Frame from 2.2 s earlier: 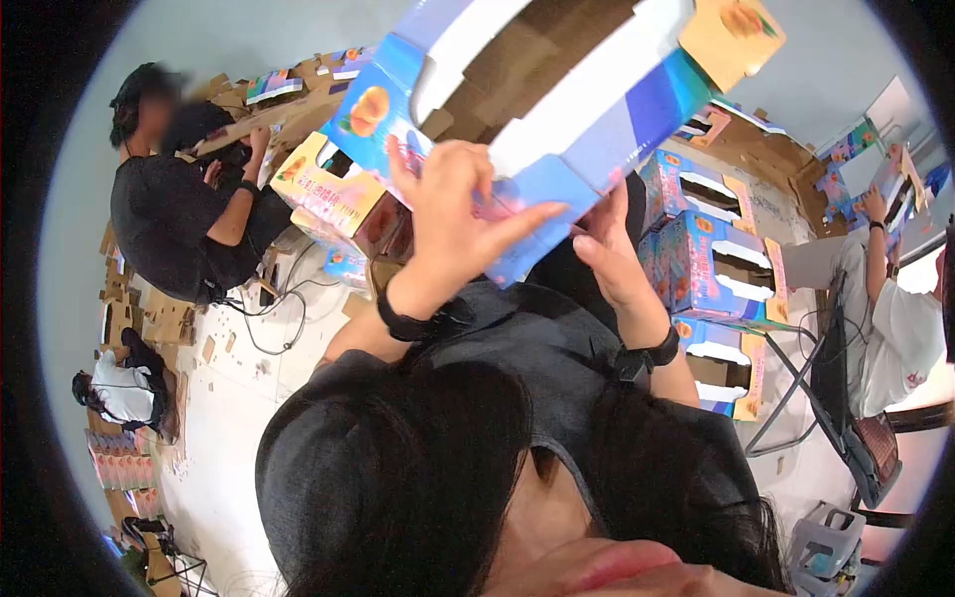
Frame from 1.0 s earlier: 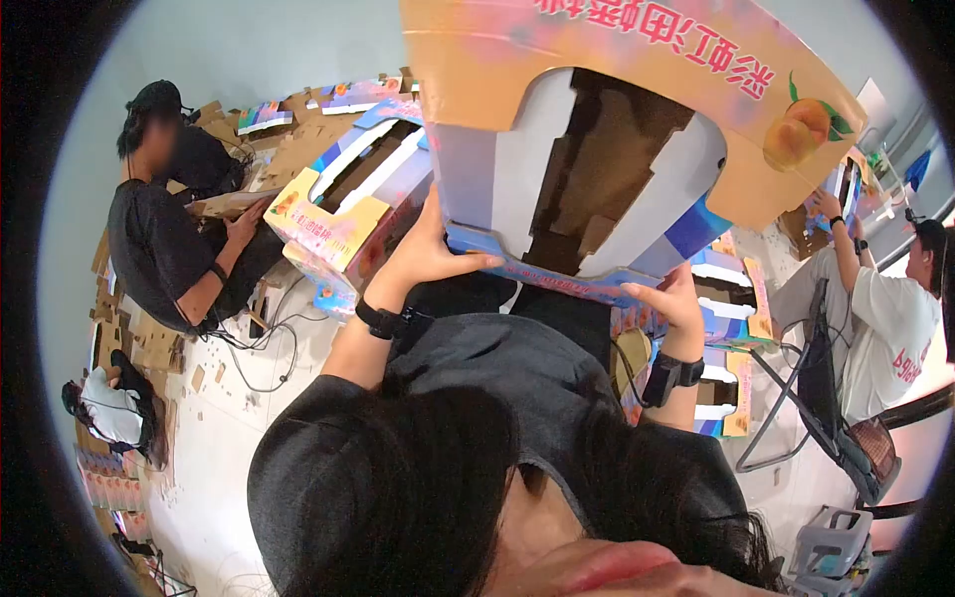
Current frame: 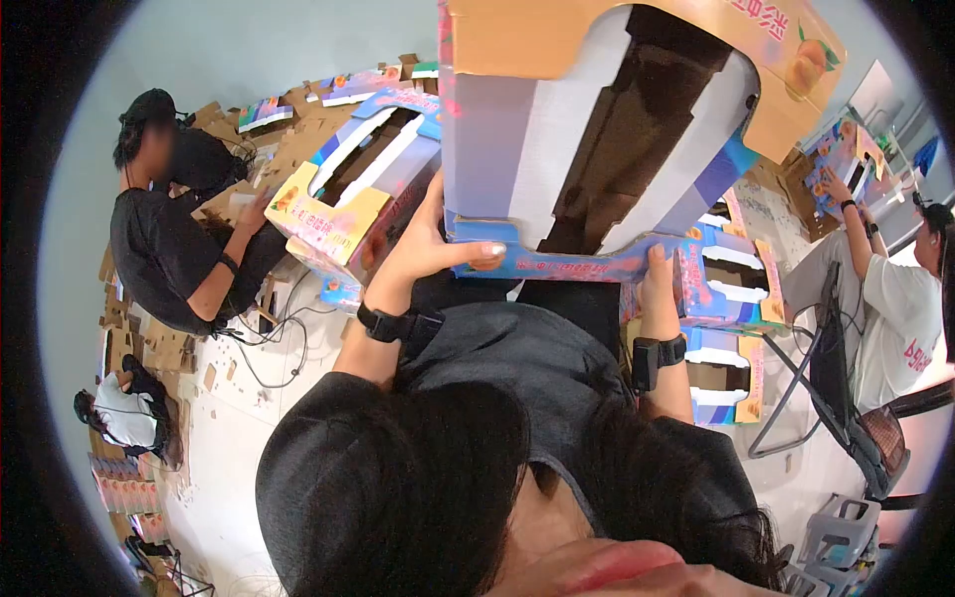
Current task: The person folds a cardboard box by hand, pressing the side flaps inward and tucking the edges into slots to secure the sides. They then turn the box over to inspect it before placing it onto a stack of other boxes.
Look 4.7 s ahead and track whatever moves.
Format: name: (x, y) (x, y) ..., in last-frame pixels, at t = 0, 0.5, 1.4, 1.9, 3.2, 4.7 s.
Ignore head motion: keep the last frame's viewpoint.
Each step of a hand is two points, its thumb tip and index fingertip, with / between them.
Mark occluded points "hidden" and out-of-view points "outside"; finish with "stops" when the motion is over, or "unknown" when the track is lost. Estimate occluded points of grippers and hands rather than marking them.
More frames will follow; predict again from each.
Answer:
colorful peach-print cardboard box: (619, 131) (586, 130) (599, 126) (630, 118) (611, 159) (617, 164)
left hand: (494, 248)/(471, 169) (478, 229)/(471, 187) (508, 220)/(437, 133) (514, 235)/(442, 139) (477, 291)/(397, 137) (547, 275)/(526, 205)
right hand: (654, 247)/(647, 220) (637, 231)/(648, 209) (647, 224)/(671, 207) (657, 234)/(668, 223) (570, 285)/(571, 243) (586, 229)/(623, 214)

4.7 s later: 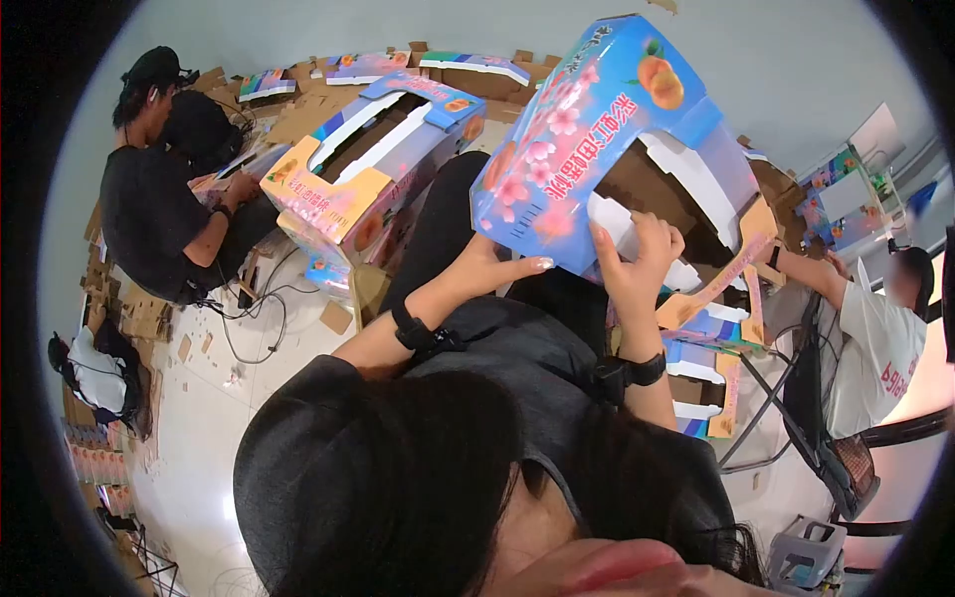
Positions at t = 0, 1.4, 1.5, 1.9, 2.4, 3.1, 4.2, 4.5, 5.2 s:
colorful peach-print cardboard box: (627, 172) (662, 213) (651, 208) (631, 175) (629, 181) (630, 169) (747, 256) (734, 276) (728, 278)
left hand: (547, 271)/(531, 201) (470, 225)/(454, 171) (470, 219)/(454, 174) (475, 199)/(479, 187) (473, 187)/(491, 186) (487, 201)/(506, 204) (375, 176)/(387, 181) (405, 186)/(410, 194) (418, 204)/(422, 211)
right hand: (590, 231)/(626, 220) (535, 273)/(579, 247) (534, 273)/(574, 245) (514, 272)/(545, 211) (498, 305)/(494, 248) (536, 284)/(519, 263) (721, 292)/(743, 261) (707, 311)/(720, 290) (698, 321)/(713, 300)

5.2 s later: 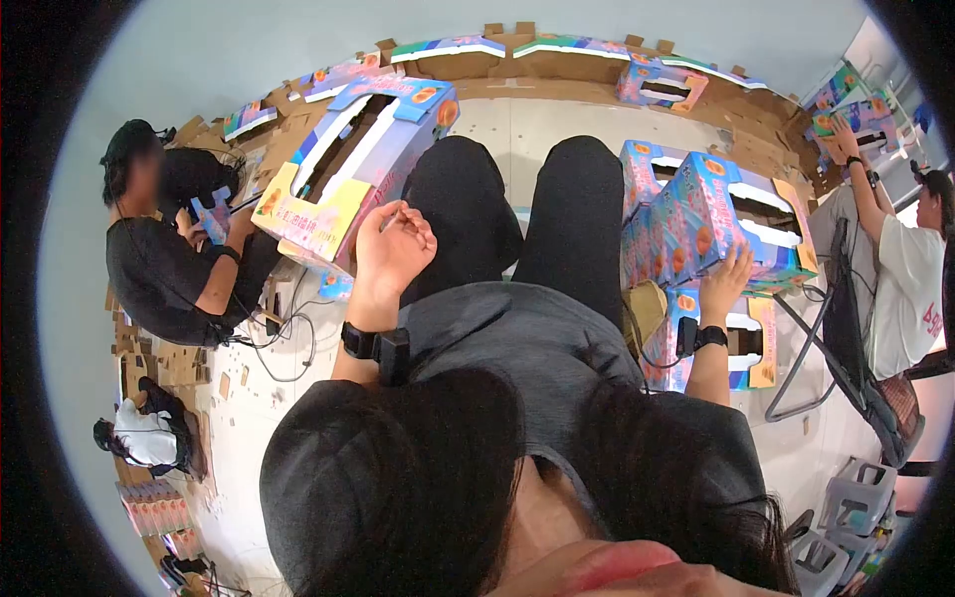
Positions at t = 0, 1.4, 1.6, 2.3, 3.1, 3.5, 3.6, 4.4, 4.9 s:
colorful peach-print cardboard box: (742, 219) (755, 235) stops
colorful peach-print cardboard box: (352, 164) (348, 162) (349, 158) (452, 97) (536, 154) (530, 154) (529, 152) (546, 86) (517, 70)
left hand: (395, 205)/(400, 212) (355, 175)/(324, 189) (352, 171)/(326, 190) (414, 176)/(370, 177) (524, 242)/(521, 189) (515, 231)/(512, 178) (516, 230)/(514, 180) (335, 252)/(264, 247) (543, 299)/(442, 176)
right hand: (721, 269)/(733, 244) (648, 264)/(655, 263) (651, 264)/(658, 264) (636, 220)/(643, 214) (594, 214)/(605, 192) (566, 226)/(590, 188) (565, 230)/(593, 193) (609, 185)/(647, 180) (565, 187)/(578, 189)

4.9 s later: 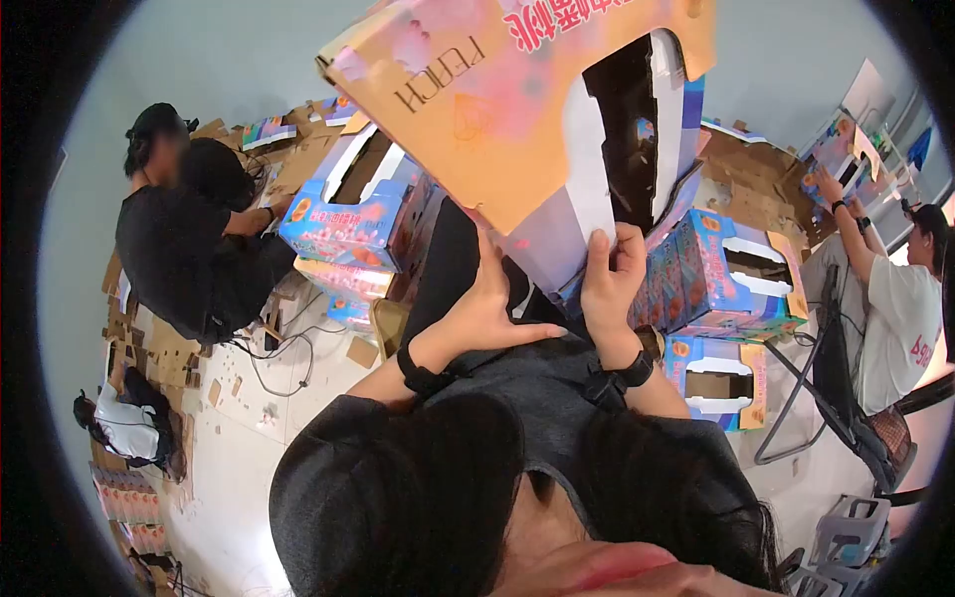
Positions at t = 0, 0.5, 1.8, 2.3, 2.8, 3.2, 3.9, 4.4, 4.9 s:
colorful peach-print cardboard box: (552, 127) (587, 136) (613, 217) (600, 213) (813, 279) (805, 396) (729, 377) (723, 374) (737, 384)
left hand: (559, 332)/(481, 215) (545, 291)/(516, 226) (519, 292)/(486, 190) (508, 252)/(480, 179) (357, 212)/(370, 185) (333, 216)/(356, 198) (344, 221)/(364, 209) (373, 222)/(365, 211) (402, 194)/(363, 190)
right hand: (585, 234)/(595, 237) (581, 257)/(584, 241) (682, 271)/(718, 244) (577, 329)/(568, 284) (734, 317)/(786, 295) (756, 387)/(792, 387) (685, 381)/(715, 372) (686, 381)/(709, 371) (670, 347)/(685, 323)

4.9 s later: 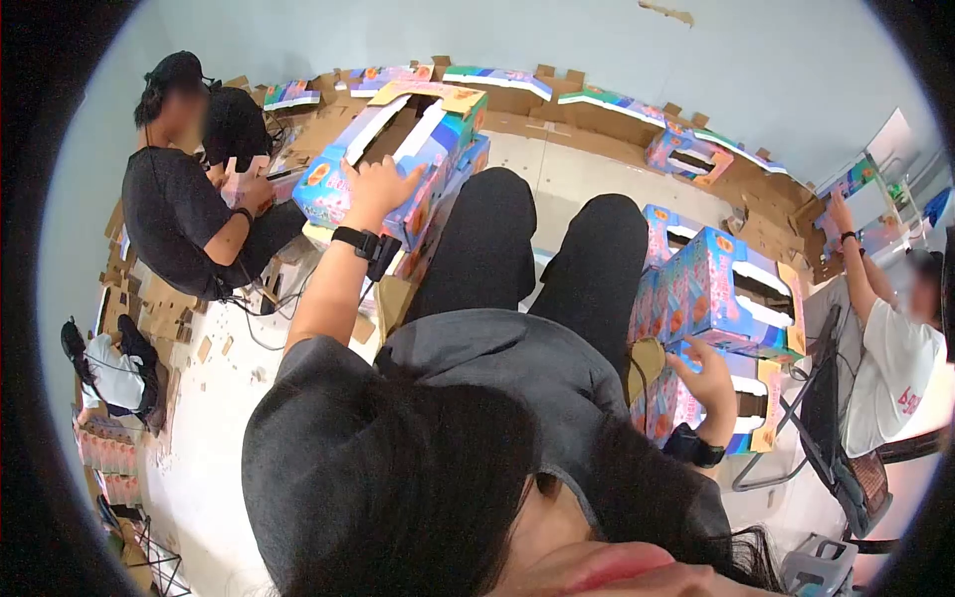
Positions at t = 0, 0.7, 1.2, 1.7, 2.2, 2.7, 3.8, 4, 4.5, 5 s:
colorful peach-print cardboard box: (391, 157) (409, 107) (569, 157) (578, 202) (590, 232) (607, 222) (589, 237) (584, 244) (580, 225) (572, 231)
left hand: (424, 172)/(384, 163) (430, 155)/(384, 124) (525, 267)/(512, 177) (530, 292)/(530, 238) (535, 323)/(541, 280) (539, 310)/(544, 291) (449, 282)/(328, 189) (439, 279)/(405, 167) (434, 221)/(439, 190) (425, 225)/(428, 201)
right hand: (670, 361)/(688, 340) (667, 346)/(675, 336) (720, 288)/(727, 284) (616, 272)/(655, 226) (709, 234)/(766, 185) (748, 249)/(765, 232) (732, 315)/(760, 290) (741, 304)/(764, 281) (659, 286)/(688, 252) (518, 339)/(535, 255)

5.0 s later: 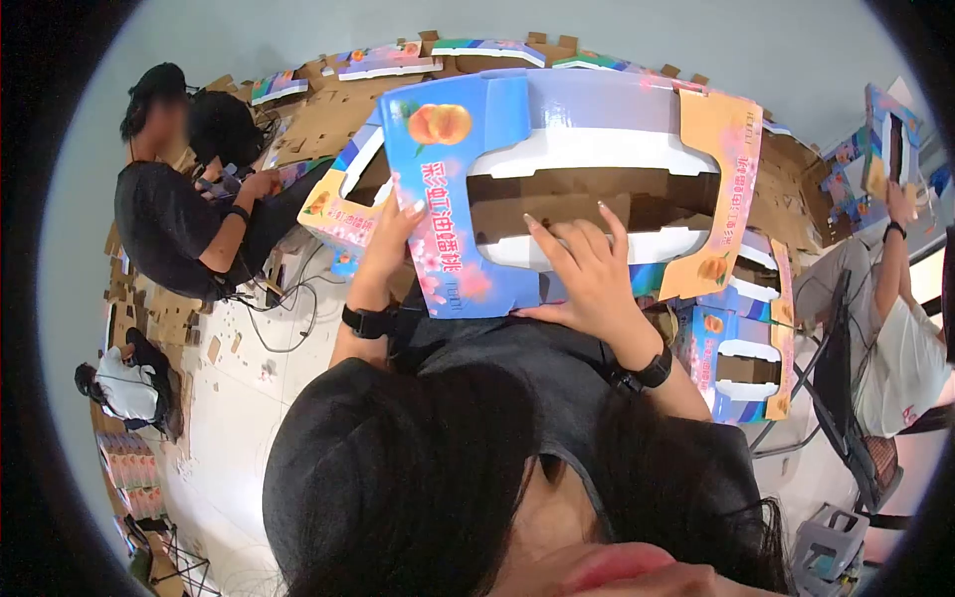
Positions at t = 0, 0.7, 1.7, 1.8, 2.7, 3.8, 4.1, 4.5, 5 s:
colorful peach-print cardboard box: (575, 197) (597, 168) (612, 192) (610, 192) (718, 224) (843, 348) (842, 305) (754, 315) (756, 329)
left hand: (419, 201)/(421, 176) (484, 224)/(461, 182) (507, 223)/(484, 181) (502, 222)/(474, 179) (407, 176)/(447, 167) (416, 166)/(449, 178) (424, 170)/(453, 181) (438, 173)/(462, 185) (488, 212)/(500, 211)
right hand: (525, 313)/(536, 224) (601, 287)/(589, 207) (575, 255)/(589, 241) (574, 255)/(588, 241) (721, 251)/(713, 275) (859, 375)/(856, 388) (832, 311)/(828, 323) (758, 296)/(760, 311) (705, 290)/(747, 288)

